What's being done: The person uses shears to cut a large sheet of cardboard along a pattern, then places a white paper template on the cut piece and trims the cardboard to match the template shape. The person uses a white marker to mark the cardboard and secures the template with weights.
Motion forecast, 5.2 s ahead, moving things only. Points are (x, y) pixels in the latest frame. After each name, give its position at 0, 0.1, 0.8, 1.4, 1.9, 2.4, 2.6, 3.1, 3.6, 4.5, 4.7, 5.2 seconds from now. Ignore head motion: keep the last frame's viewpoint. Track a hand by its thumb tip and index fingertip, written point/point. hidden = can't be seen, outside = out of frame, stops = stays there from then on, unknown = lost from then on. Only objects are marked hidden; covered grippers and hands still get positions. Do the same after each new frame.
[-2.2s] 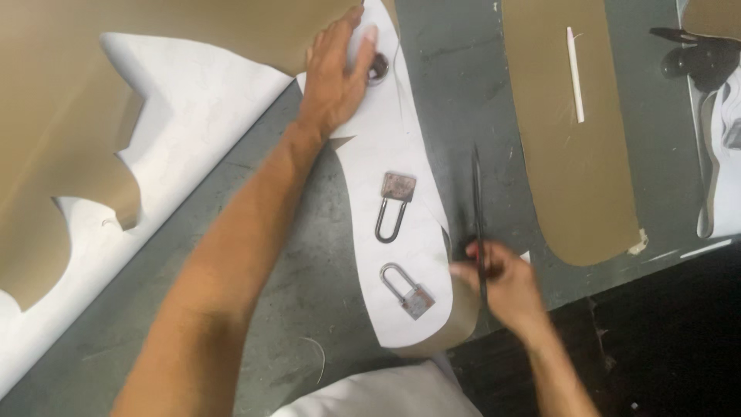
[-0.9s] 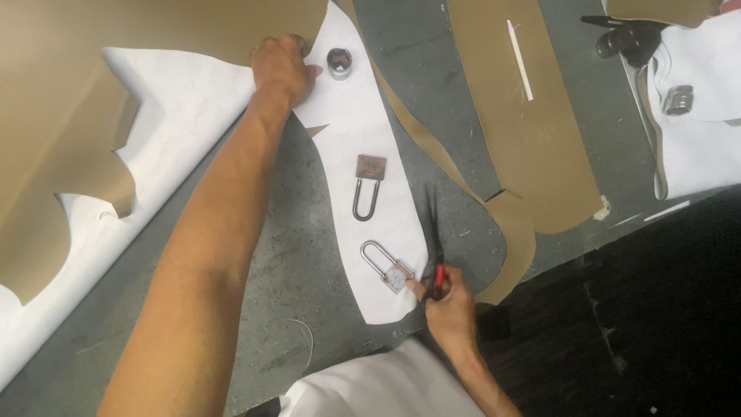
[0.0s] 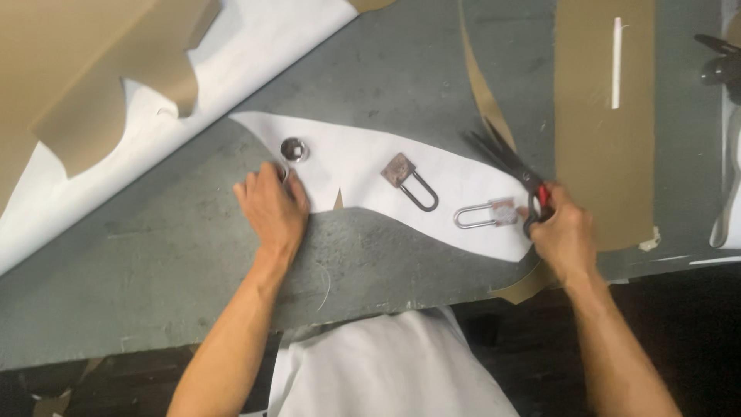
red and black handled shears: (527, 180) (521, 174) (411, 306) (406, 279) (408, 273) (407, 269) (414, 274) (433, 268) (430, 262) (425, 260) (424, 259) (411, 259)
white paper template with matching cut piece: (388, 183) (384, 203) (433, 175) stops
rusty padlock with dark shackle: (406, 178) (401, 200) (448, 163) stops
padlock with silver shackle: (490, 214) (490, 216) (525, 161) stops
round metal socket weight: (294, 149) (283, 183) (343, 178) stops
left hand: (292, 175)/(285, 179) (283, 204)/(275, 209) (304, 249)/(295, 250) (384, 209)/(402, 195) (384, 208)/(398, 186) (384, 208)/(397, 183) (390, 210)/(398, 182) (390, 211)/(401, 197) (388, 211)/(401, 197) (388, 212)/(399, 187) (389, 214)/(399, 187) (387, 212)/(397, 180)
right hand: (520, 211)/(541, 190) (523, 206)/(537, 184) (415, 365)/(416, 343) (387, 316)/(396, 305) (388, 307)/(399, 300) (390, 301)/(398, 294) (409, 320)/(413, 309) (435, 313)/(437, 299) (432, 308)/(432, 293) (419, 301)/(425, 289) (416, 300)/(422, 288) (396, 294)/(405, 287)

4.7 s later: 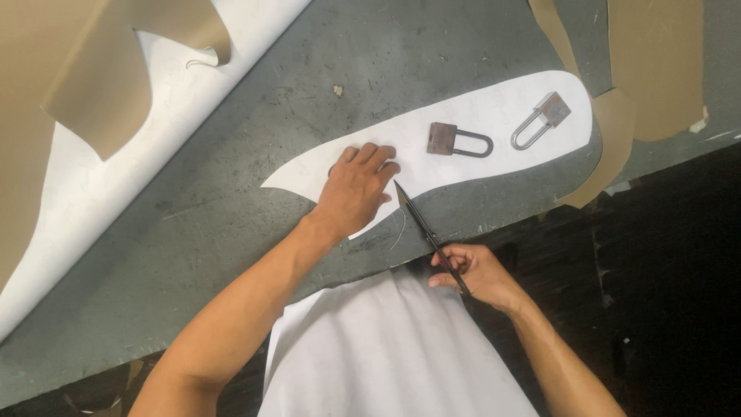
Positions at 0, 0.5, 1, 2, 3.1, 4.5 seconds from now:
red and black handled shears: (433, 240) (419, 246) (422, 259) (470, 252) (637, 2) outside
long curved tan offcut strip: (611, 109) (611, 109) (611, 109) (611, 109) (490, 116) (234, 407)
left hand: (389, 202)/(396, 171) (386, 199)/(393, 163) (386, 191)/(392, 183) (267, 243)/(263, 216) (473, 98)/(441, 92) (286, 325)/(239, 345)
right hand: (429, 285)/(435, 269) (409, 283)/(416, 271) (423, 300)/(430, 287) (456, 264)/(463, 254) (618, 75)/(618, 55) (516, 49)/outside

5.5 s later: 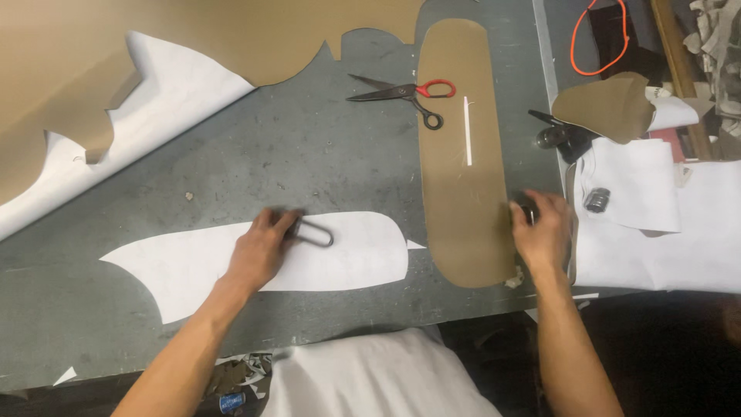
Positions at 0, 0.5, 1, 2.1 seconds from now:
white paper template with matching cut piece: (261, 257) (261, 257) (271, 273) (291, 183)
rusty padlock with dark shackle: (301, 231) (363, 148) stops
white marker pencil: (468, 131) (464, 116) (444, 195) (360, 258)
left hand: (295, 239)/(297, 212) (351, 199)/(316, 163) (302, 274)/(321, 247) (333, 220)/(300, 201)
right hand: (510, 208)/(524, 194) (470, 135)/(464, 105) (456, 188)/(451, 154) (397, 232)/(383, 208)

